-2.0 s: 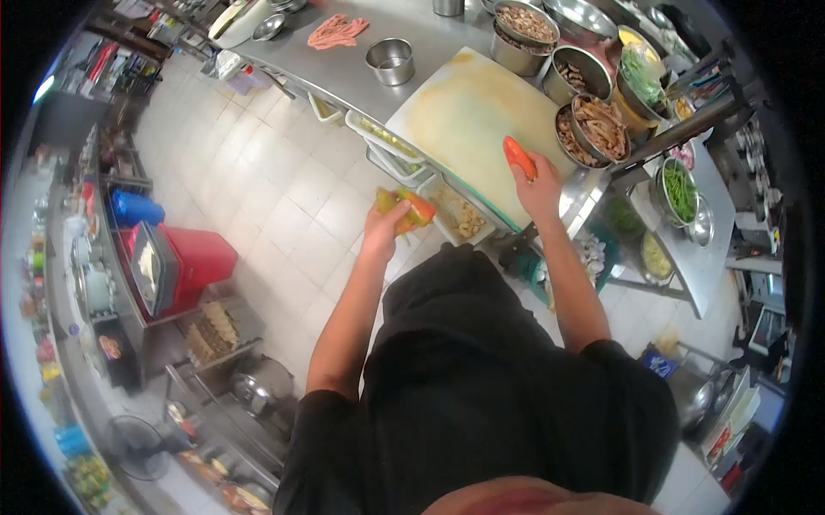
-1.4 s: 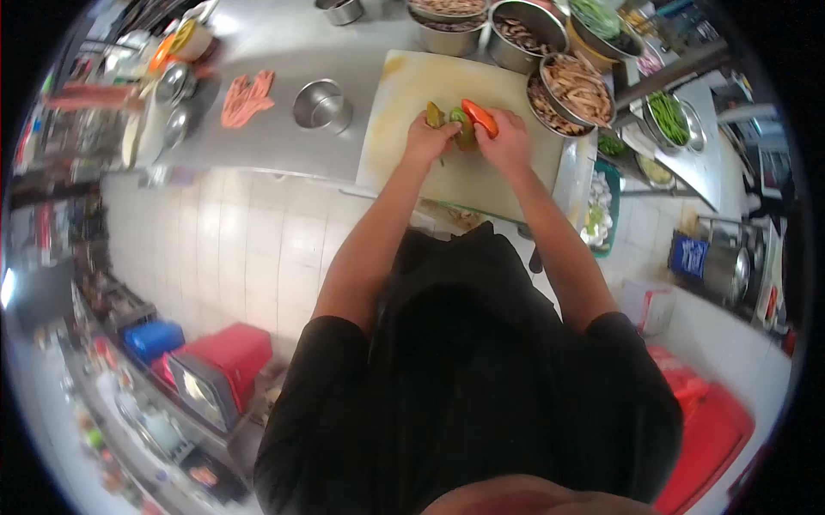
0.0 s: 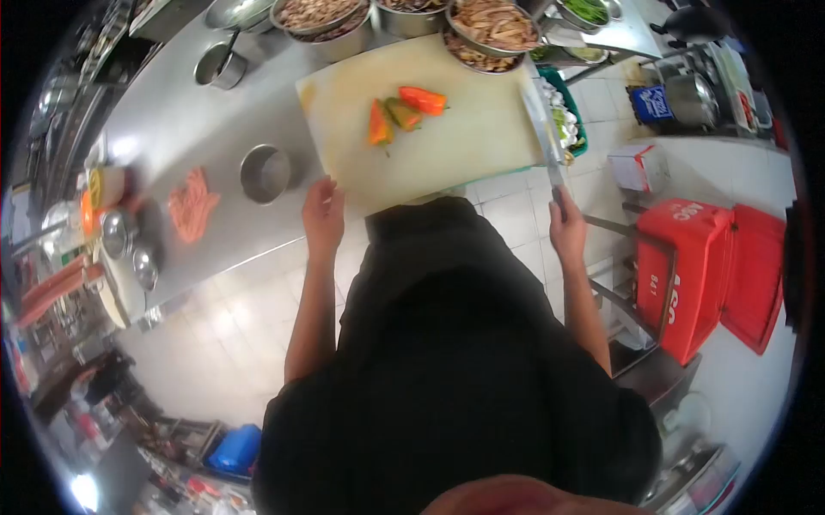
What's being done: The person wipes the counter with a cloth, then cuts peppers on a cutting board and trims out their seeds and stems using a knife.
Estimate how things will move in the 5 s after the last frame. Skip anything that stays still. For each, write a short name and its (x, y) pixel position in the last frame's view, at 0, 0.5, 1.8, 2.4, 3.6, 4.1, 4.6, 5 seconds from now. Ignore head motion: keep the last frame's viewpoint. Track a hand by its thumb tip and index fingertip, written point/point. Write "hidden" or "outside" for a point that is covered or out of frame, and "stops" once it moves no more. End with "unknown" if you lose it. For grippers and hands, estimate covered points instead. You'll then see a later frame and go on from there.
large chef's knife: (547, 148) (580, 146) (204, 192) (187, 302) (450, 156) (427, 138) (420, 143) (413, 150)
salmon-pink cloth: (192, 206) (193, 204) (205, 224) (211, 261) (196, 251) stops
left hand: (338, 192)/(328, 179) (200, 224)/(185, 225) (203, 273)/(208, 270) (211, 288)/(211, 281) (197, 229)/(193, 225) (384, 140)/(376, 127) (383, 142)/(373, 129) (379, 145)/(366, 134)
right hand: (554, 203)/(562, 185) (572, 191)/(584, 180) (266, 208)/(266, 184) (229, 286)/(216, 271) (467, 196)/(469, 195) (455, 180)/(449, 143) (452, 179)/(438, 144) (442, 174)/(418, 137)

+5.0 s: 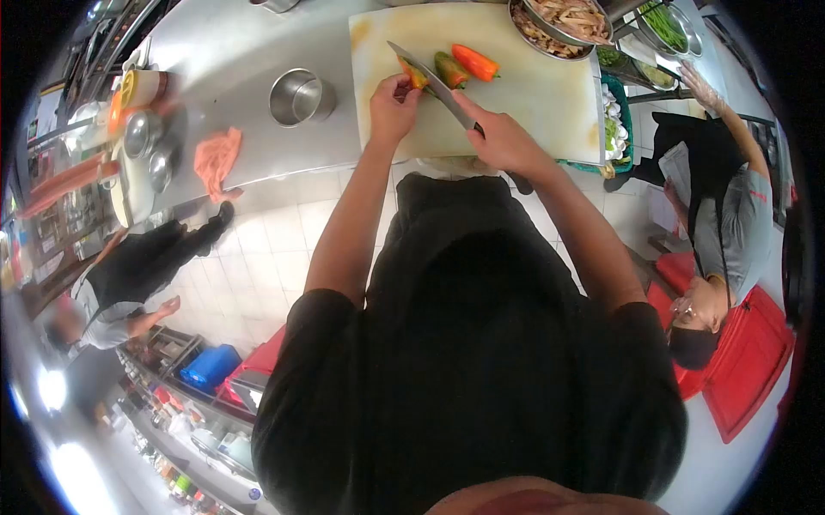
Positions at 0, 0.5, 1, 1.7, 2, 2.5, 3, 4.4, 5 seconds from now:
large chef's knife: (450, 102) (428, 93) (425, 94) (518, 108) (486, 99) (470, 84) (447, 62) (524, 86) (505, 78)
left hand: (418, 92)/(408, 78) (416, 86)/(403, 76) (423, 90)/(409, 79) (400, 97)/(383, 78) (448, 85)/(442, 67) (453, 82)/(447, 70) (444, 79)/(437, 63) (484, 79)/(481, 63) (483, 77)/(480, 67)
right hand: (473, 134)/(458, 92) (460, 141)/(446, 97) (465, 154)/(448, 105) (533, 153)/(535, 107) (506, 138)/(501, 94) (492, 129)/(484, 88) (478, 122)/(464, 81) (552, 123)/(534, 82) (533, 108)/(508, 68)

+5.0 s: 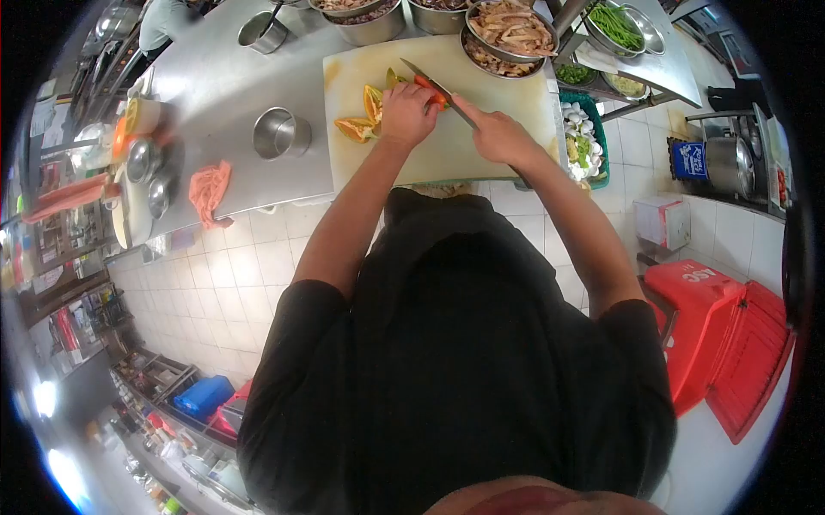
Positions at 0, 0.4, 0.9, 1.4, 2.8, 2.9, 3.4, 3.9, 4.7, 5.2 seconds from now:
large chef's knife: (454, 106) (436, 96) (462, 124) (559, 168) (583, 183) (569, 174) (502, 179) (507, 181) (539, 171) (536, 157)
red-orange pepper half: hidden hidden (449, 80) (449, 80) (455, 87) (453, 91) (450, 112) (461, 116) (459, 110) (455, 100)
red-orange pepper half: hidden hidden (430, 94) (410, 66) stops
green pepper half: (392, 79) (392, 79) (392, 79) (371, 56) (350, 60) stops
green pepper half: hidden hidden (403, 81) (388, 61) stops
left hand: (436, 108)/(433, 98) (435, 110)/(431, 98) (435, 110)/(430, 90) (407, 84)/(401, 66) (441, 94)/(442, 84) (442, 105)/(440, 97) (443, 127)/(441, 106) (446, 123)/(448, 113) (436, 106)/(448, 100) (432, 95)/(444, 90)
right hand: (482, 131)/(456, 96) (466, 133)/(446, 93) (495, 171)/(474, 127) (559, 194)/(565, 160) (583, 204)/(589, 173) (575, 215)/(581, 183) (525, 233)/(524, 203) (533, 231)/(529, 201) (562, 210)/(554, 185) (558, 187)/(550, 163)

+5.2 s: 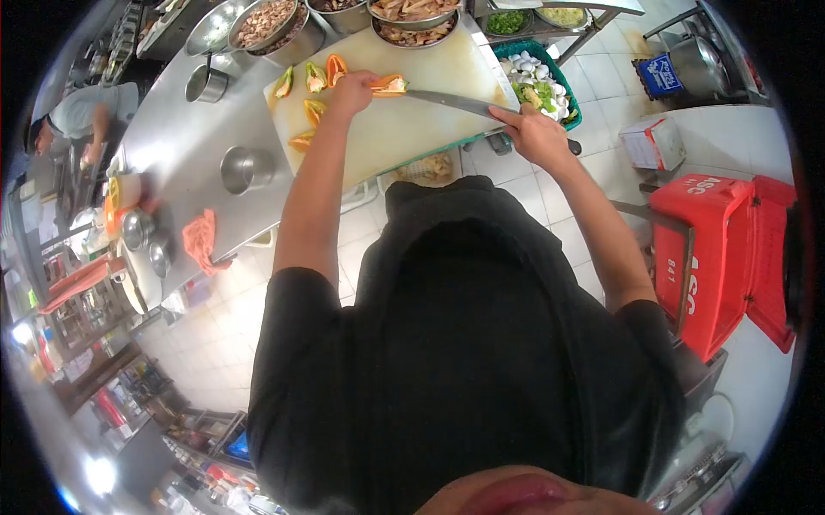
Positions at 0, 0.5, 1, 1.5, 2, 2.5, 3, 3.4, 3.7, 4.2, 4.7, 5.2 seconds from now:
large chef's knife: (477, 108) (487, 124) (493, 94) (490, 107) (490, 124) (488, 132) (481, 133) (474, 133) (477, 134) (501, 121) (583, 104) (608, 148)
red-orange pepper half: (388, 85) (396, 94) (405, 94) stops
pepper core with stem: hidden hidden hidden hidden hidden hidden hidden (390, 97) (339, 94) (342, 94) (460, 32) hidden
left hand: (365, 87)/(375, 79) (378, 89)/(382, 81) (390, 82)/(394, 74) (388, 83)/(393, 78) (383, 94)/(388, 90) (385, 100)/(388, 95) (416, 119)/(410, 103) (387, 98)/(385, 91) (330, 87)/(331, 84) (337, 84)/(334, 81) (464, 39)/(457, 31) (452, 89)/(452, 71)
right hand: (510, 130)/(493, 110) (534, 144)/(517, 121) (536, 98)/(516, 82) (529, 113)/(511, 100) (525, 130)/(506, 120) (515, 136)/(497, 127) (513, 139)/(498, 125) (514, 144)/(497, 128) (516, 147)/(500, 131) (534, 151)/(527, 130) (598, 138)/(599, 119) (606, 170)/(611, 159)

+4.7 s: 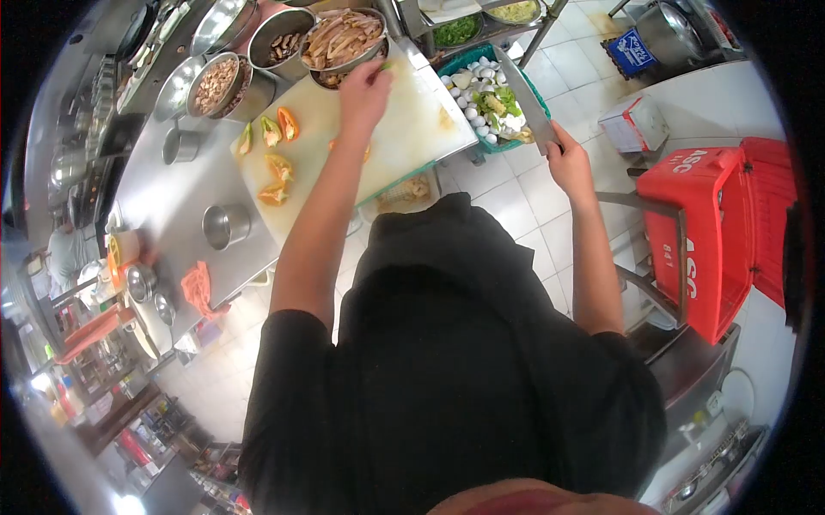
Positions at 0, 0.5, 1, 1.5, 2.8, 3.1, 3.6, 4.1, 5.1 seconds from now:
large chef's knife: (531, 109) (570, 148) (410, 162) (430, 144) (464, 161) (421, 163) (415, 179) (442, 166) (444, 145)
red-orange pepper half: (348, 148) (348, 148) (339, 161) (303, 161) stops
red-orange pepper half: (287, 124) (287, 124) (287, 124) (287, 124) (298, 118) (347, 127) (360, 130) stops
left hand: (389, 73)/(384, 64) (390, 125)/(386, 107) (331, 155)/(332, 148) (298, 157)/(299, 151) (279, 116)/(280, 117) (330, 129)/(328, 128) (349, 139)/(346, 139) (346, 149)/(346, 143) (335, 138)/(343, 130)
right hand: (551, 142)/(551, 122) (569, 173)/(575, 159) (442, 196)/(435, 168) (458, 178)/(446, 145) (486, 204)/(486, 184) (462, 209)/(459, 185) (450, 212)/(444, 189) (466, 193)/(460, 171) (472, 160)/(464, 144)

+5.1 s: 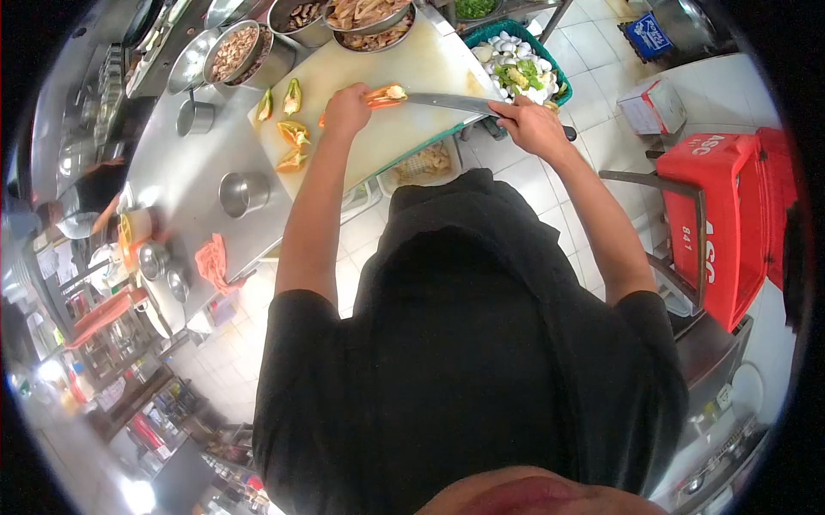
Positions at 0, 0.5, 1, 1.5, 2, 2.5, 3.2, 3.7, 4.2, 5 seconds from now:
large chef's knife: (474, 106) (474, 102) (475, 99) (472, 121) (470, 126) (466, 130) (439, 139) (435, 136) (446, 102) (493, 89)
red-orange pepper half: (385, 97) (384, 101) (384, 101) (384, 108) (383, 101) (388, 103) (366, 111) (360, 117) (344, 114) (340, 102)
left hand: (361, 99)/(368, 92) (362, 96)/(370, 90) (364, 98)/(371, 91) (363, 105)/(369, 97) (364, 104)/(366, 95) (368, 108)/(369, 102) (351, 120)/(348, 110) (345, 128)/(342, 116) (325, 123)/(323, 114) (279, 98)/(271, 89)
right hand: (503, 121)/(494, 106) (528, 113)/(510, 99) (522, 101)/(499, 88) (508, 121)/(491, 115) (516, 139)/(499, 123) (511, 148)/(498, 132) (489, 158)/(474, 143) (481, 150)/(470, 137) (488, 123)/(477, 107) (526, 125)/(525, 100)

